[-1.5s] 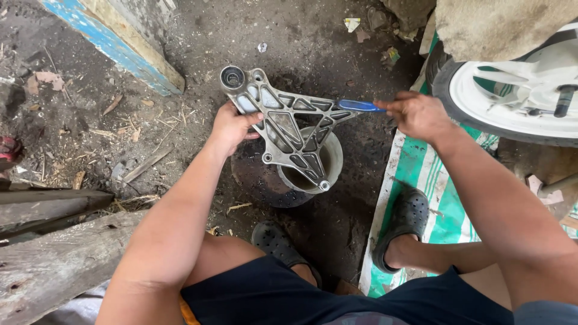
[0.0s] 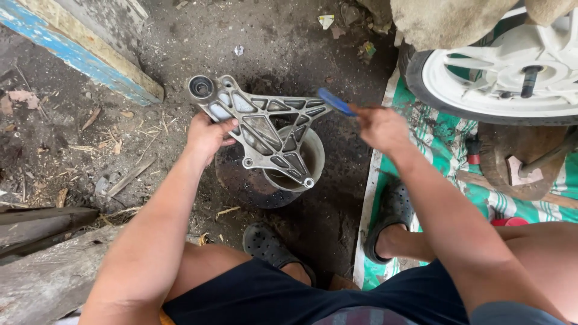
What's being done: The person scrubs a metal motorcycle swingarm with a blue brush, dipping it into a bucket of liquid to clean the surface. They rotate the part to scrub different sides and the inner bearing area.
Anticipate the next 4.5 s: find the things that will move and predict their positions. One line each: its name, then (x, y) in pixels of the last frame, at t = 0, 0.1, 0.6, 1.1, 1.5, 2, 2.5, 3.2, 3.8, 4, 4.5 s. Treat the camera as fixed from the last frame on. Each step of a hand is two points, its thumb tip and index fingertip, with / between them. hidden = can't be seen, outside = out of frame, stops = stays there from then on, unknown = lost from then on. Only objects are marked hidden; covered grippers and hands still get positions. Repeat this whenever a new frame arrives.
silver metal motorcycle swingarm: (257, 129) (257, 129) (258, 129) (260, 128) (257, 129) (246, 127) (247, 125) (220, 130) stops
blue scrub brush: (340, 104) (356, 100) (340, 100) (354, 100) (293, 100) (324, 125) (320, 114) (283, 74) (260, 111) (265, 120) (265, 112)
small white bucket: (294, 160) (294, 160) (294, 160) (294, 160) (294, 160) (289, 152) (293, 149) (268, 153) stops
left hand: (237, 118)/(223, 112) (238, 118)/(223, 112) (239, 119)/(225, 113) (239, 120)/(225, 113) (235, 118)/(221, 113) (218, 117)/(203, 112) (222, 118)/(206, 111) (194, 133)/(177, 125) (201, 130)/(185, 129) (198, 130)/(182, 129) (198, 133)/(180, 131)
right hand: (357, 123)/(350, 114) (375, 116)/(366, 106) (361, 114)/(350, 103) (375, 121)/(365, 109) (312, 119)/(304, 108) (315, 139)/(315, 147) (321, 141)/(318, 138) (289, 106)/(288, 86) (268, 152)/(269, 132) (274, 149)/(272, 131) (271, 144)/(270, 125)

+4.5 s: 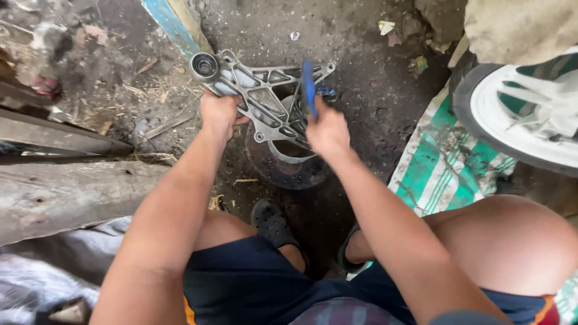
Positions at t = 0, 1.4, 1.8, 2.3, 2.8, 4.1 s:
blue scrub brush: (310, 89) (305, 106) (304, 111) (307, 131) (313, 136) (302, 125)
left hand: (242, 96)/(225, 90) (265, 114)/(252, 113) (266, 110)/(247, 109) (271, 116)/(256, 113) (269, 113)/(254, 110) (268, 110)/(254, 108)
right hand: (308, 120)/(310, 103) (314, 134)/(314, 116) (309, 139)/(311, 120) (316, 159)/(317, 140) (320, 166)/(323, 146) (310, 161)/(312, 137)

